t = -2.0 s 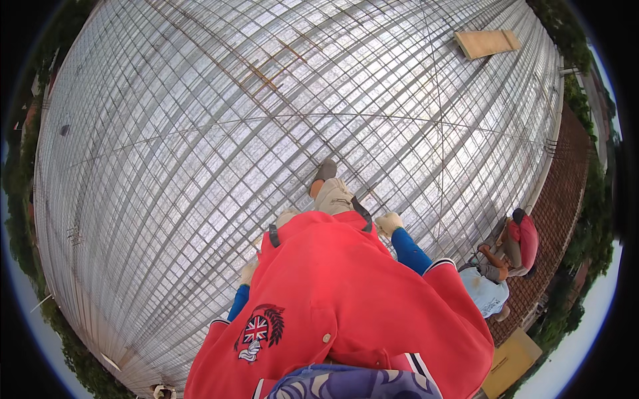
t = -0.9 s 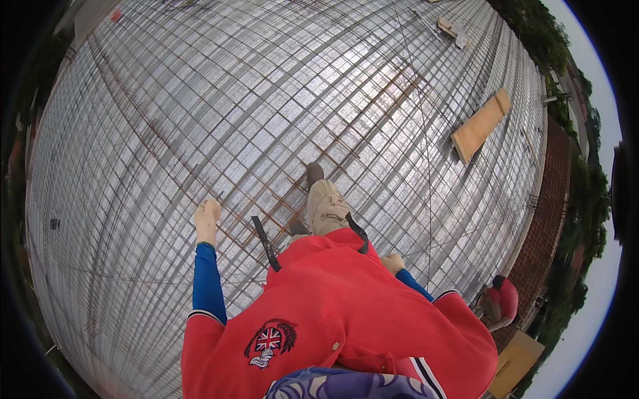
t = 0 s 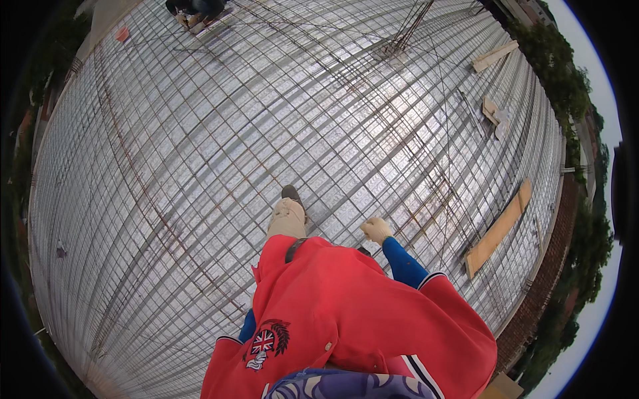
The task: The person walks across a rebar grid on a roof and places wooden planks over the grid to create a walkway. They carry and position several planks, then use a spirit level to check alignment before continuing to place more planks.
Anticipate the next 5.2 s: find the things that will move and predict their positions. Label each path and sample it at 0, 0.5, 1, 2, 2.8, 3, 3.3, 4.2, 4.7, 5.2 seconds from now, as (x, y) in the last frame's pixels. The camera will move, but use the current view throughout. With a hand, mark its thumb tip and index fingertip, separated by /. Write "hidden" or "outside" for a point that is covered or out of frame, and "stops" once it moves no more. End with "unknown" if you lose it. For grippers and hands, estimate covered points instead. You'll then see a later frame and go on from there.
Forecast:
left hand: (265, 282)/(267, 289) (205, 110)/(206, 118) (266, 93)/(267, 104) outside outside outside outside outside outside outside
right hand: (362, 226)/(366, 229) (360, 176)/(366, 185) (368, 44)/(373, 50) (366, 8)/(370, 12) outside outside outside outside outside outside

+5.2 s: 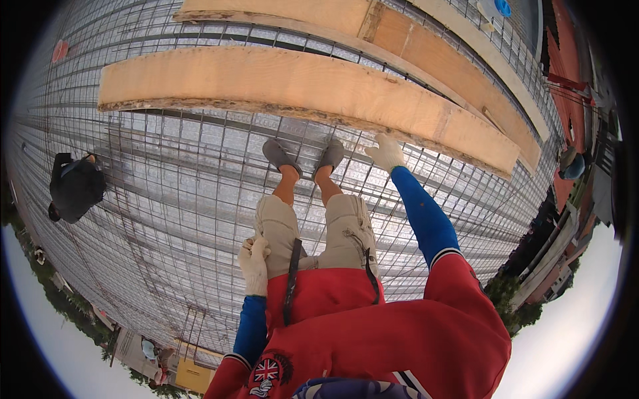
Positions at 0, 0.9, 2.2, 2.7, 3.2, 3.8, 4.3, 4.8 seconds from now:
long wooden plank: (319, 88) (307, 89) (285, 69) (250, 57) (194, 88) (202, 230) (139, 266) (132, 293)
left hand: (260, 236)/(262, 237) (327, 173)/(327, 174) (300, 159)/(304, 159) (290, 141)/(284, 139) (368, 222)/(244, 239) (220, 340)/(151, 336) (104, 314)/(100, 317) (117, 329)/(117, 332)
right hand: (367, 149)/(377, 142) (330, 122)/(331, 108) (367, 95)/(361, 77) (411, 117)/(404, 88) (426, 174)/(419, 143) (385, 262)/(378, 229) (250, 312)/(239, 281) (197, 327)/(189, 310)

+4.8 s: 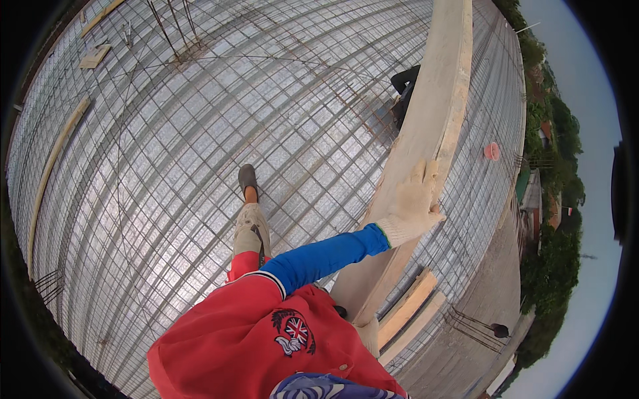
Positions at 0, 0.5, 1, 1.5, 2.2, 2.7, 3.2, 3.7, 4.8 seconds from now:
long wooden plank: (391, 214) (340, 70) (327, 15) outside outside outside outside outside outside
left hand: (436, 215)/(429, 165) (391, 53)/(369, 18) outside outside outside outside outside outside outside
right hand: (340, 320)/(351, 312) (316, 186)/(329, 186) (317, 54)/(327, 66) (317, 5)/(328, 15) outside outside outside outside outside

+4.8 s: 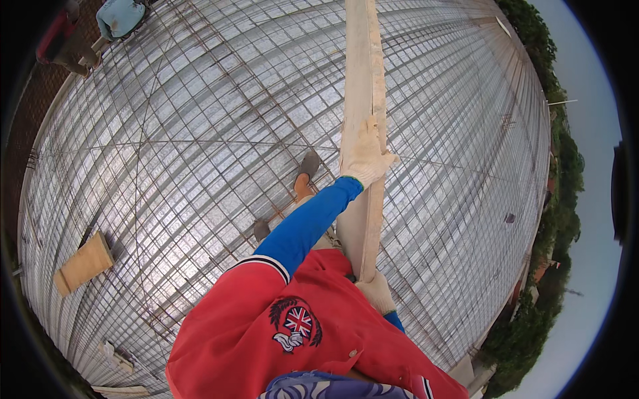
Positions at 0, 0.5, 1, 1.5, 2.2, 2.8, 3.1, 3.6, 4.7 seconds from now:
long wooden plank: (361, 219) (391, 113) (393, 59) (388, 6) outside outside outside outside outside
left hand: (395, 155)/(372, 116) (406, 71)/(388, 48) (401, 23)/(385, 9) outside outside outside outside outside outside
right hand: (355, 283)/(361, 272) (392, 172)/(394, 171) (404, 99)/(409, 108) (403, 34)/(405, 40) outside outside outside outside outside

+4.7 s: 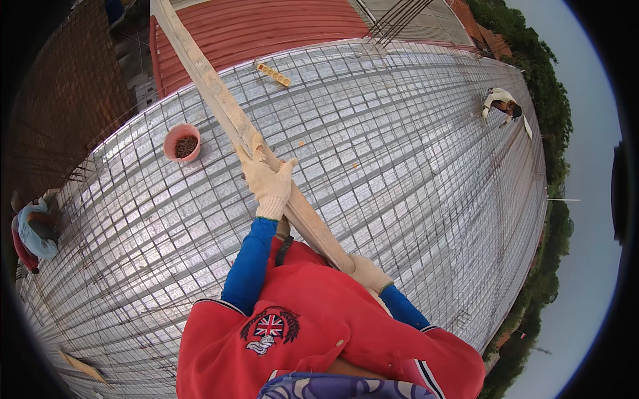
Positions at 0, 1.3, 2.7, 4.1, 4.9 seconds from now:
long wooden plank: (308, 221) (378, 110) (386, 74) (400, 68) (398, 72)
left hand: (294, 163)/(256, 140) (349, 71)/(314, 61) (348, 49)/(318, 51) (376, 42)/(352, 43) (377, 45)/(354, 39)
right hand: (338, 274)/(344, 266) (416, 149)/(412, 143) (424, 91)/(417, 88) (429, 85)/(419, 82) (424, 93)/(414, 89)

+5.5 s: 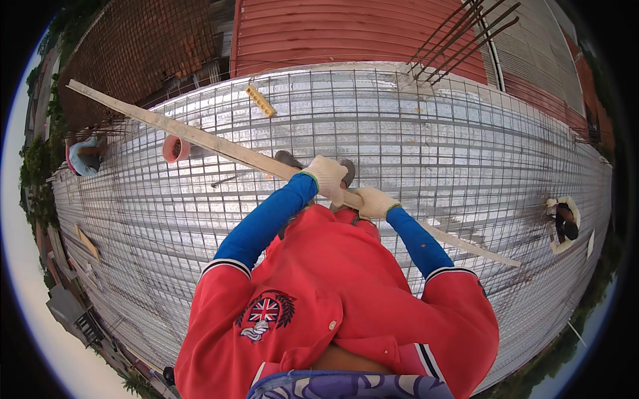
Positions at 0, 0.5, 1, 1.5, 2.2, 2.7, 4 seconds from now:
long wooden plank: (341, 195) (339, 206) (362, 212) (336, 199) (328, 176) (304, 154) (264, 110)
left hand: (334, 201)/(335, 174) (318, 216)/(320, 199) (309, 217)/(314, 196) (297, 200)/(297, 185) (302, 184)/(306, 176) (275, 166)/(283, 156) (235, 110)/(238, 105)
right hand: (361, 214)/(358, 199) (354, 225)/(348, 203) (420, 251)/(422, 230) (417, 245)/(415, 228) (435, 232)/(439, 219) (407, 205)/(418, 198) (358, 155)/(374, 149)

